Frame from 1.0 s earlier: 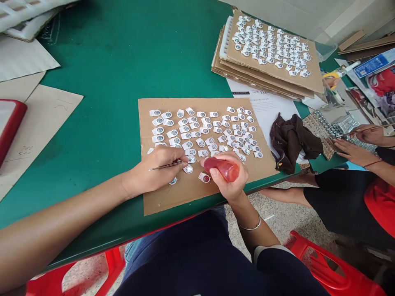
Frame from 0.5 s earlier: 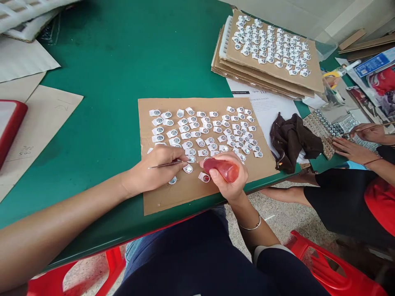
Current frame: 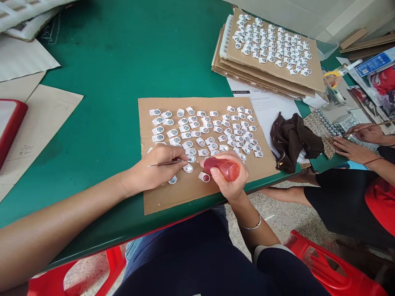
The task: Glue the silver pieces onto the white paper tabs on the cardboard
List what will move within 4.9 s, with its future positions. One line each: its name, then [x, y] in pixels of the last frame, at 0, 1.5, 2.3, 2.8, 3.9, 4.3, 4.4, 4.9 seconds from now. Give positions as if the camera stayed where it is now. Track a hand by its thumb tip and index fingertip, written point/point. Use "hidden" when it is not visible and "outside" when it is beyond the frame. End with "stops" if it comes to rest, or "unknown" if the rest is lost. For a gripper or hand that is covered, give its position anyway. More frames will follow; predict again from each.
red glue squeeze bottle: [222, 169] [225, 164] [229, 110] [222, 117] [203, 131] stops
metal tweezers: [167, 164] [165, 157] [167, 165] [173, 177] [187, 193] stops
left hand: [184, 163]/[188, 164] [186, 161]/[187, 161] [185, 158]/[191, 157] [186, 161]/[191, 165] [192, 167]/[192, 167] stops
right hand: [211, 169]/[218, 158] [220, 164]/[223, 153] [229, 100]/[219, 106] [216, 110]/[216, 114] [188, 134]/[199, 129] [188, 134]/[199, 128] stops

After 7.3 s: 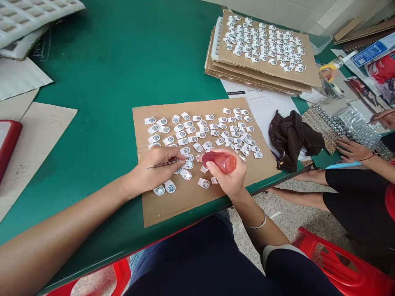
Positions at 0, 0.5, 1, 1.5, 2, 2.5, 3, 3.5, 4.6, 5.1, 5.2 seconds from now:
red glue squeeze bottle: [219, 162] [220, 164] [219, 164] [219, 164] [219, 164] [218, 164] [216, 166] [214, 166] [230, 87] [220, 105] [218, 107]
metal tweezers: hidden [165, 164] [165, 164] [165, 163] [164, 162] [163, 161] [163, 161] [163, 160] [149, 163] [165, 167] [165, 167]
right hand: [208, 164]/[215, 152] [208, 165]/[215, 154] [208, 165]/[215, 154] [208, 165]/[215, 154] [208, 165]/[215, 155] [207, 166]/[214, 155] [205, 167]/[211, 156] [204, 169]/[210, 156] [227, 71]/[214, 92] [213, 94]/[210, 104] [210, 97]/[208, 106]

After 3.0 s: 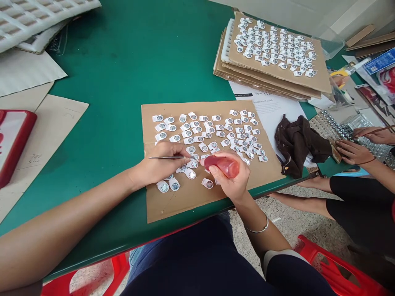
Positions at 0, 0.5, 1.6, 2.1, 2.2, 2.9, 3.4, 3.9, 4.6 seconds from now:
red glue squeeze bottle: [222, 166] [220, 166] [243, 88] [231, 106] [229, 107] [213, 118] [200, 128] stops
metal tweezers: [169, 158] [169, 157] [156, 159] [171, 164] [171, 164] [184, 186] [188, 191] stops
left hand: [190, 159]/[191, 160] [190, 160]/[191, 160] [180, 154]/[180, 152] [187, 157]/[190, 156] [187, 158]/[191, 157] [187, 163]/[189, 168] [190, 166]/[190, 168] stops
right hand: [211, 167]/[217, 156] [209, 169]/[216, 156] [242, 72]/[226, 92] [225, 94]/[220, 104] [221, 97]/[219, 106] [199, 115]/[203, 119] [183, 133]/[193, 131] stops

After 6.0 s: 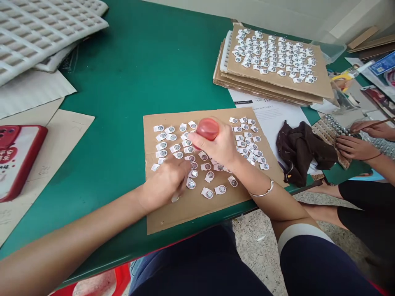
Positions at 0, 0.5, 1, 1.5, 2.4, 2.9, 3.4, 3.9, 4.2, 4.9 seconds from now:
red glue squeeze bottle: [206, 131] [226, 161] [219, 163] [217, 162] [218, 166] [217, 166] [218, 167] stops
metal tweezers: [180, 188] [172, 171] [170, 173] [169, 173] [169, 173] [169, 173] [169, 172] [167, 164] [167, 163] [167, 160]
left hand: [188, 170]/[189, 175] [187, 166]/[190, 167] [186, 166]/[188, 168] [186, 167]/[189, 168] [186, 166]/[189, 168] [186, 166]/[188, 168] [185, 167]/[188, 167] [186, 164]/[186, 165] [186, 163]/[186, 163] [185, 162]/[187, 162]
right hand: [188, 136]/[199, 134] [217, 163]/[225, 152] [211, 163]/[217, 154] [208, 163]/[215, 153] [208, 166]/[215, 157] [207, 167]/[214, 157] [207, 168]/[214, 158] stops

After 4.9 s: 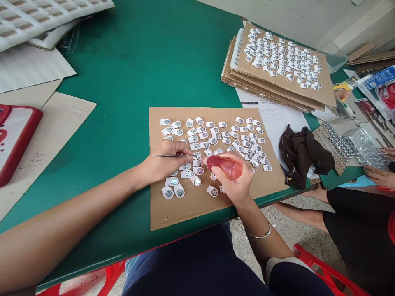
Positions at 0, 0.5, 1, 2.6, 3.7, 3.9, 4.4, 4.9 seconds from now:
red glue squeeze bottle: [224, 166] [223, 166] [250, 157] [248, 98] [220, 117] [212, 123] [208, 126] [208, 126]
metal tweezers: [174, 155] [174, 156] [170, 159] [181, 154] [188, 177] [192, 184] stops
left hand: [192, 158]/[194, 158] [192, 159]/[193, 158] [191, 158]/[194, 156] [196, 150]/[198, 147] [193, 158]/[197, 162] stops
right hand: [213, 167]/[221, 157] [212, 167]/[220, 157] [252, 154]/[248, 148] [257, 76]/[235, 98] [206, 115]/[211, 120] [196, 124]/[205, 125] [192, 130]/[202, 129] [193, 129]/[202, 129]

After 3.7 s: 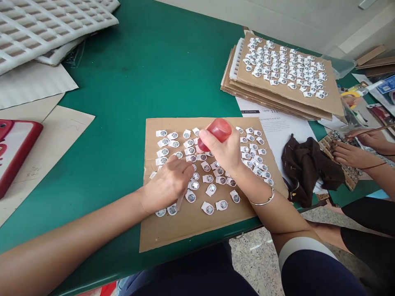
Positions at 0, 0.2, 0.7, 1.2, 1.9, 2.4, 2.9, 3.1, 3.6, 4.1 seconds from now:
red glue squeeze bottle: [214, 134] [207, 139] [203, 141] [203, 141] [203, 141] [205, 139] [206, 137] [206, 137] [210, 134] [232, 149]
metal tweezers: [182, 195] [186, 202] [186, 202] [186, 202] [186, 202] [186, 201] [185, 201] [184, 201] [178, 191] [171, 177]
left hand: [188, 173]/[192, 178] [188, 174]/[190, 178] [188, 174]/[191, 178] [189, 175]/[191, 177] [189, 175]/[191, 177] [188, 174]/[191, 177] [188, 174]/[190, 178] [187, 173]/[190, 177] [188, 172]/[192, 176] [189, 169]/[192, 168]
right hand: [199, 132]/[205, 136] [189, 141]/[200, 141] [186, 146]/[197, 145] [187, 145]/[197, 144] [188, 144]/[198, 144] [189, 141]/[199, 140] [189, 140]/[201, 140] [189, 140]/[200, 140] [193, 135]/[204, 135] [223, 150]/[226, 139]

